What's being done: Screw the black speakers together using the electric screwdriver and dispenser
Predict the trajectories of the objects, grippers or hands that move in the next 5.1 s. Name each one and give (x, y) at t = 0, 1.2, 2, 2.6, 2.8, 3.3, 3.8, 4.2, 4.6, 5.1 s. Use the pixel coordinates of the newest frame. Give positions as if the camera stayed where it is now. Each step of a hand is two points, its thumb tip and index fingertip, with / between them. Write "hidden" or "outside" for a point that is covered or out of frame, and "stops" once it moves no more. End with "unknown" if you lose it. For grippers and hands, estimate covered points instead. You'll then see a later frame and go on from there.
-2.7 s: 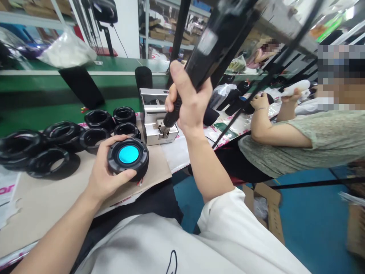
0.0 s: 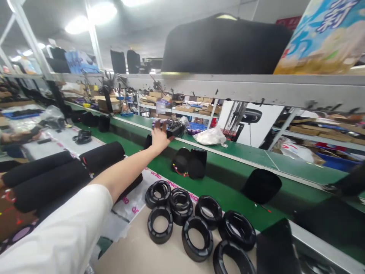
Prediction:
black electric screwdriver: hidden (156, 215) outside outside outside outside outside (156, 260) (170, 261) hidden
black speaker with blue end: (149, 143) (109, 258) outside outside outside outside outside outside outside outside
left hand: (175, 137)/(170, 131) outside/(119, 220) outside/(159, 232) outside/(136, 229) outside/(135, 223) outside/(142, 228) outside/(141, 225) outside/(144, 229) outside/(148, 236) outside

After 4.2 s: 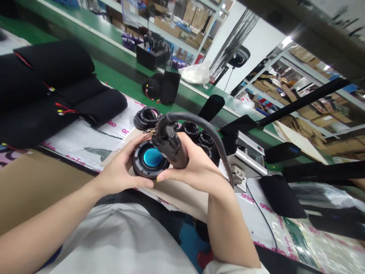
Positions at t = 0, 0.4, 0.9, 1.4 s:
black electric screwdriver: (171, 145) (179, 145) outside (320, 174)
black speaker with blue end: (151, 160) (151, 158) (193, 177) (210, 178)
black plastic end ring: (151, 159) (151, 157) (193, 175) (210, 175)
left hand: (154, 185)/(150, 134) (160, 179)/(155, 138) (198, 191)/(208, 158) (210, 191)/(219, 160)
right hand: (154, 175)/(159, 140) (164, 174)/(172, 140) outside/(353, 192) (321, 170)/(286, 170)

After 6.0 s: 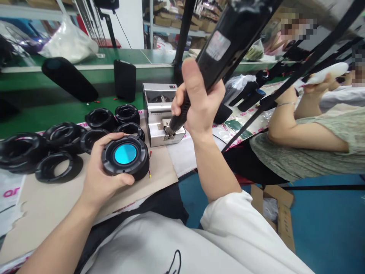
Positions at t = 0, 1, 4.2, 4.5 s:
black electric screwdriver: (212, 61) (80, 38) (19, 106) (15, 112)
left hand: (139, 179)/(120, 136) (142, 168)/(123, 137) unknown

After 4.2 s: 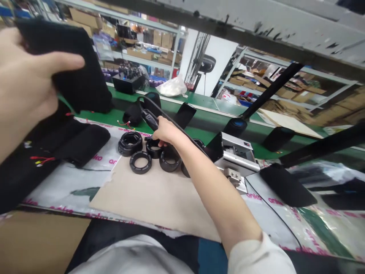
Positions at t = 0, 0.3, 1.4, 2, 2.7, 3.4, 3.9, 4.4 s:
black electric screwdriver: (151, 119) (145, 121) (232, 213) (225, 221) (211, 235) (215, 214) (239, 220) (224, 210)
black speaker with blue end: hidden (82, 189) (174, 214) (179, 192) (181, 197) (184, 203) (183, 200) (187, 203)
black plastic end ring: (155, 145) (155, 145) (208, 187) (198, 197) (183, 199) (182, 200) (181, 197) (185, 200)
right hand: (149, 134)/(153, 125) (143, 131)/(149, 126) (203, 199)/(211, 197) (198, 215)/(207, 209) (199, 234)/(203, 212) (185, 234)/(200, 184) (198, 234)/(211, 193) (189, 232)/(205, 189)

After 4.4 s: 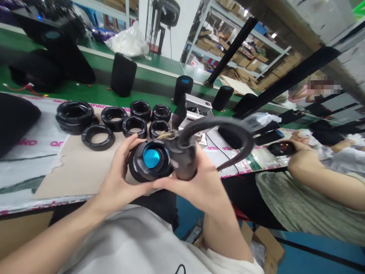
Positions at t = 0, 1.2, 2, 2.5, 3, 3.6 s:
black electric screwdriver: (182, 156) (176, 154) (179, 152) (174, 151) (175, 149) (283, 105)
black speaker with blue end: (151, 161) (150, 163) (151, 162) (150, 164) (150, 163) (166, 159)
black plastic end ring: (151, 160) (150, 162) (151, 161) (150, 163) (150, 162) (165, 158)
left hand: (158, 181)/(136, 135) (161, 180)/(140, 135) (162, 180)/(138, 135) (162, 195)/(143, 130) (163, 178)/(150, 139) (171, 173)/(170, 134)
right hand: (151, 182)/(166, 143) (152, 183)/(162, 142) (156, 184)/(168, 138) (157, 182)/(159, 142) (157, 179)/(161, 142) (292, 85)/(248, 106)

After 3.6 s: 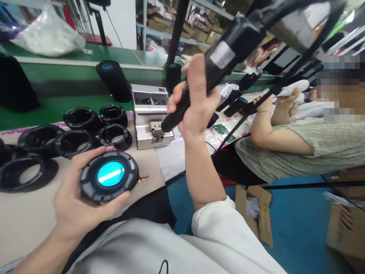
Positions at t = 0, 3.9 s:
black electric screwdriver: (208, 70) (192, 49)
black speaker with blue end: (111, 176) (119, 168)
black plastic end ring: (109, 175) (119, 165)
left hand: (129, 187)/(104, 145) (134, 180)/(116, 142)
right hand: (198, 37)/(182, 83) outside/(157, 73)

